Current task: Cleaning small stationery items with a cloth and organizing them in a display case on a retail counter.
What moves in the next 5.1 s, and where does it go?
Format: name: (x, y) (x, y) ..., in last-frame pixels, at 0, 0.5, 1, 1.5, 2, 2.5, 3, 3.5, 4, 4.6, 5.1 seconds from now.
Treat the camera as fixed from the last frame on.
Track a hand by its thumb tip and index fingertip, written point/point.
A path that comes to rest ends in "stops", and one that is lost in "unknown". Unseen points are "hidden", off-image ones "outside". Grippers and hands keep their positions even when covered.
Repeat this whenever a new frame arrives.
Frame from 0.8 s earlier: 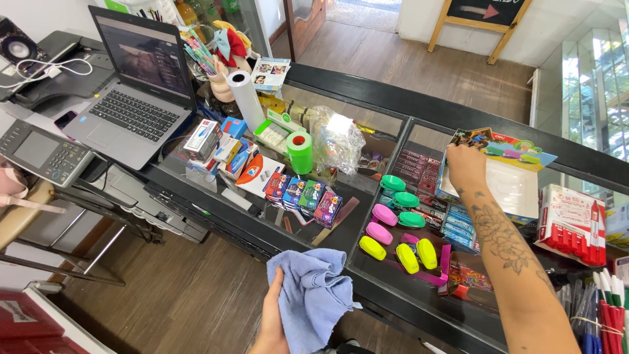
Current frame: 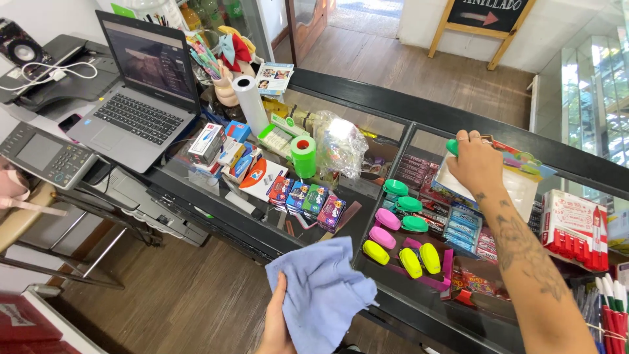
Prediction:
light blue cleaning cloth: (319, 293) (346, 284) (349, 285) (347, 285) (367, 290) (356, 309) (345, 329) (352, 331) (371, 324) (366, 331) (359, 333)
green mini stapler: (453, 148) (353, 291) (357, 310) (351, 295) (357, 301) (363, 307) (356, 309) (362, 323) (364, 334) (375, 321) (380, 314)
left hand: (282, 273)/(318, 268) (318, 282)/(357, 276) (332, 301)/(363, 293) (353, 314)/(353, 284) (360, 320)/(375, 284) (361, 317)/(353, 302) (348, 303)/(352, 310) (359, 309)/(369, 322) (365, 327)/(385, 304) (362, 318)/(373, 322) (363, 317)/(371, 310)
right hand: (453, 158)/(461, 143) (340, 300)/(357, 281) (365, 316)/(363, 308) (353, 322)/(352, 295) (363, 327)/(359, 290) (365, 333)/(360, 321) (357, 334)/(359, 327) (354, 336)/(374, 337) (356, 337)/(363, 331) (375, 332)/(385, 328) (373, 326)/(381, 327)

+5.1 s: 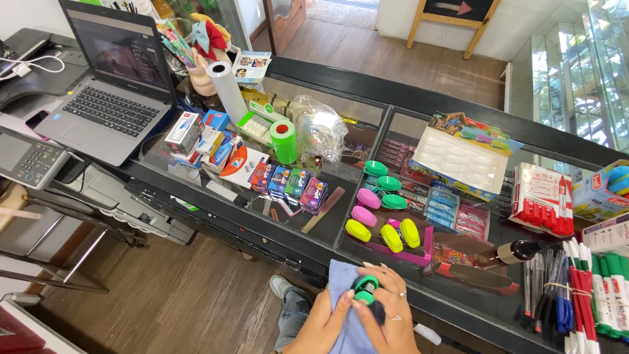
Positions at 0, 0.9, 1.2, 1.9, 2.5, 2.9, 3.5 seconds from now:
light blue cleaning cloth: (347, 310) (327, 294) (324, 288) (329, 289) (336, 291) stops
green mini stapler: (366, 290) (405, 183) (392, 154) (387, 156) stops
colorful cardboard display box with white tray: (462, 157) (462, 157) (462, 157) (462, 157) (461, 156) (462, 154) (451, 147)
left hand: (350, 294)/(358, 288) (314, 274)/(318, 270) (313, 277)/(320, 271) (322, 276)/(327, 273) (329, 279)/(335, 274) stops
right hand: (360, 300)/(367, 300) (396, 185)/(395, 171) (388, 159)/(386, 146) (453, 177)/(476, 156) (448, 185)/(480, 145) (447, 183)/(486, 137) (441, 169)/(481, 134)

